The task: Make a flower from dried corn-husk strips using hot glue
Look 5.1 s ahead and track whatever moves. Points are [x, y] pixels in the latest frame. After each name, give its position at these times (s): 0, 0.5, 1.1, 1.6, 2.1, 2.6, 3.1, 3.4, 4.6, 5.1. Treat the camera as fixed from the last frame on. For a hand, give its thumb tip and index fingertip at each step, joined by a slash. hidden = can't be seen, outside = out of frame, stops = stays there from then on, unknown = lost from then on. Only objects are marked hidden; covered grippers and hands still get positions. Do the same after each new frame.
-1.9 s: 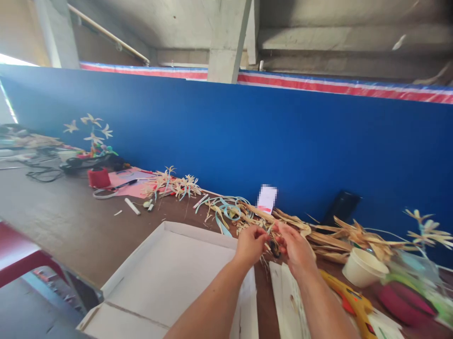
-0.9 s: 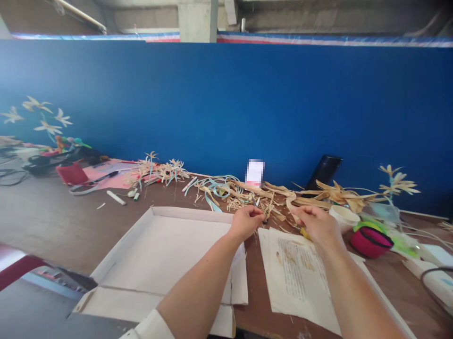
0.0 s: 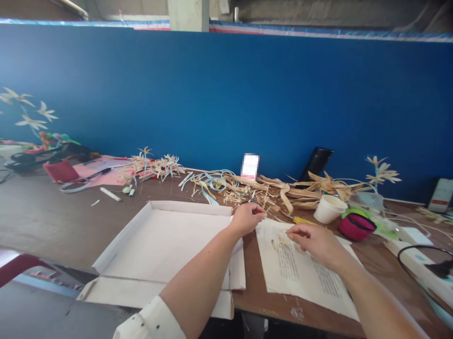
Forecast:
short corn-husk strip: hidden hidden hidden hidden [285, 241] [287, 237] [277, 211] [271, 198] stops
left hand: [264, 216]/[264, 215] [265, 216]/[264, 216] [270, 216]/[268, 215] [268, 216]/[266, 216] [268, 217]/[266, 217] [267, 217]/[266, 217] [266, 211]/[265, 212] [263, 207]/[261, 209] [269, 197]/[264, 200] [270, 197]/[265, 201]
right hand: [290, 234]/[288, 237] [279, 247]/[281, 249] [282, 230]/[281, 232] [285, 225]/[282, 222] [291, 242]/[288, 243] [293, 239]/[291, 238] [275, 211]/[275, 210] [271, 197]/[272, 196] [273, 202]/[272, 202] [273, 203]/[272, 199]

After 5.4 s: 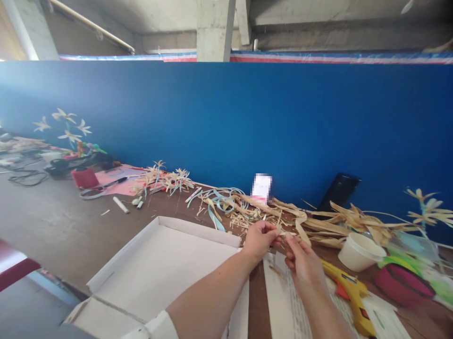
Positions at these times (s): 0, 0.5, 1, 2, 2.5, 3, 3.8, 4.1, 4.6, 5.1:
black-handled scissors: [256, 238] [256, 238] [256, 238] [256, 238] [256, 238] [256, 238] [259, 216] [265, 200] [258, 202] [257, 202]
short corn-husk strip: [283, 234] [288, 236] [290, 237] [290, 236] [281, 233] [262, 219] [250, 209] [246, 206] stops
left hand: [283, 230]/[276, 230] [287, 236]/[281, 237] [291, 243]/[284, 242] [285, 238]/[283, 236] [284, 236]/[281, 238] [260, 217]/[262, 218] [249, 209]/[251, 209] [245, 206]/[247, 208] stops
right hand: [287, 235]/[287, 236] [295, 235]/[295, 235] [297, 235]/[299, 235] [293, 237]/[295, 235] [282, 240]/[283, 231] [292, 231]/[291, 227] [269, 224]/[266, 217] [266, 211]/[267, 197] [268, 202]/[268, 203] [263, 203]/[262, 203]

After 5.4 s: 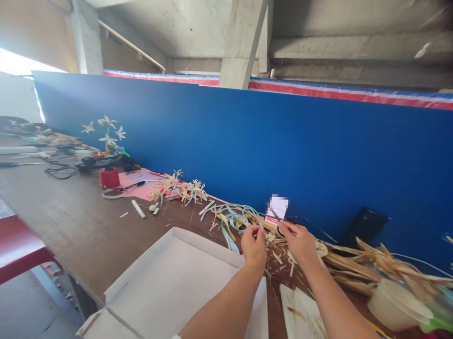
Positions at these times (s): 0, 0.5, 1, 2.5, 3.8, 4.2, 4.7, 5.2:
black-handled scissors: [279, 222] [284, 228] [302, 244] [288, 268] [287, 267] [288, 267] [289, 267] [290, 269]
short corn-husk strip: [261, 226] [265, 228] [272, 232] [277, 235] [277, 235] [277, 235] [277, 233] [279, 237]
left hand: [261, 229]/[262, 231] [265, 230]/[266, 232] [275, 232]/[270, 231] [278, 234]/[275, 238] [277, 236]/[277, 240] [277, 236]/[277, 240] [279, 235]/[276, 241] [282, 237]/[279, 244]
right hand: [282, 223]/[282, 223] [292, 232]/[291, 224] [304, 246]/[299, 238] [285, 272]/[282, 261] [285, 269]/[279, 261] stops

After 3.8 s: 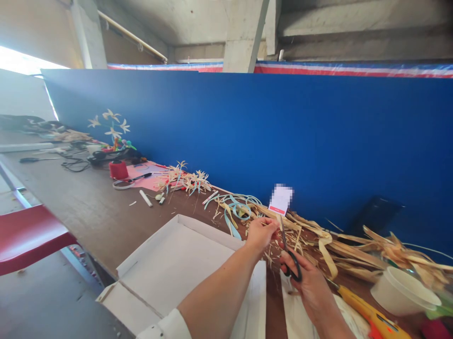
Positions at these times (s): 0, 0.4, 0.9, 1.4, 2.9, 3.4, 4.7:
black-handled scissors: [287, 251] [288, 252] [288, 252] [290, 254] [290, 253] [289, 253] [310, 251]
short corn-husk strip: [278, 222] [279, 222] [278, 220] [280, 224] [281, 226] [280, 225] [288, 235]
left hand: [278, 223]/[278, 227] [278, 223]/[278, 227] [280, 222]/[278, 227] [283, 223]/[280, 230] [285, 225]/[279, 232] [285, 227]/[279, 232] [292, 234]/[286, 238]
right hand: [285, 254]/[281, 246] [285, 254]/[282, 247] [283, 252]/[281, 247] [284, 251]/[282, 247] [284, 253]/[283, 247] [283, 250]/[282, 247] [300, 249]/[302, 242]

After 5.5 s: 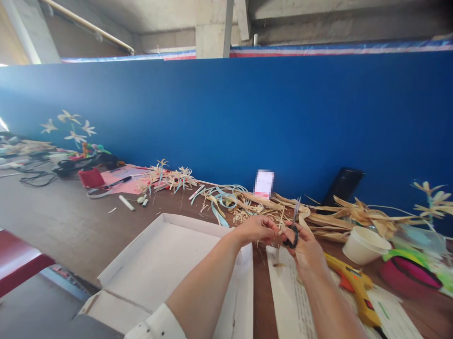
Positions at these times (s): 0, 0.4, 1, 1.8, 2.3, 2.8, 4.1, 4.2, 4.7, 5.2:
black-handled scissors: [294, 229] [297, 228] [300, 228] [294, 228] [275, 234] [275, 233] [275, 234] [275, 234] [276, 234] [280, 230]
short corn-husk strip: [280, 233] [281, 230] [281, 227] [270, 212] [263, 207] stops
left hand: [282, 236]/[279, 234] [283, 233]/[279, 234] [279, 230]/[278, 231] [271, 211]/[267, 216] [261, 202]/[259, 208] stops
right hand: [282, 227]/[286, 221] [285, 226]/[291, 220] [288, 224]/[292, 219] [283, 225]/[286, 221] [272, 230]/[268, 230] [269, 231]/[267, 230] [269, 233]/[267, 232] [269, 233]/[267, 232] [269, 232]/[267, 231] [272, 230]/[272, 227]

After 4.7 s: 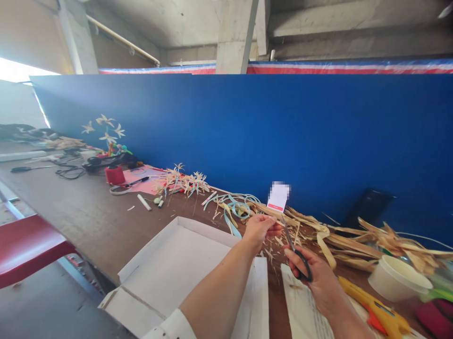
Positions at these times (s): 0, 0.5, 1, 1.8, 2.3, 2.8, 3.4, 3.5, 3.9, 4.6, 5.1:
black-handled scissors: [294, 252] [298, 249] [297, 251] [301, 249] [300, 249] [299, 250] [299, 250] [300, 250] [321, 245] [331, 251] [328, 249]
short corn-husk strip: [281, 223] [281, 224] [287, 224] [290, 231] [290, 231] [290, 230] [290, 230] [290, 230] [296, 235] [302, 251] [302, 244]
left hand: [278, 216]/[275, 222] [279, 216]/[276, 222] [284, 221]/[279, 223] [293, 232]/[286, 235] [292, 231]/[286, 236] [292, 231]/[287, 236] [293, 231]/[287, 236] [293, 231]/[287, 237] [297, 236]/[290, 240] [307, 258]/[301, 252] [301, 242]/[293, 243]
right hand: [287, 250]/[284, 248] [291, 247]/[288, 244] [289, 246]/[286, 243] [292, 245]/[290, 246] [293, 244]/[289, 247] [291, 244]/[289, 247] [291, 244]/[289, 248] [290, 245]/[288, 246] [305, 243]/[310, 236] [315, 243]/[322, 239] [311, 243]/[319, 239]

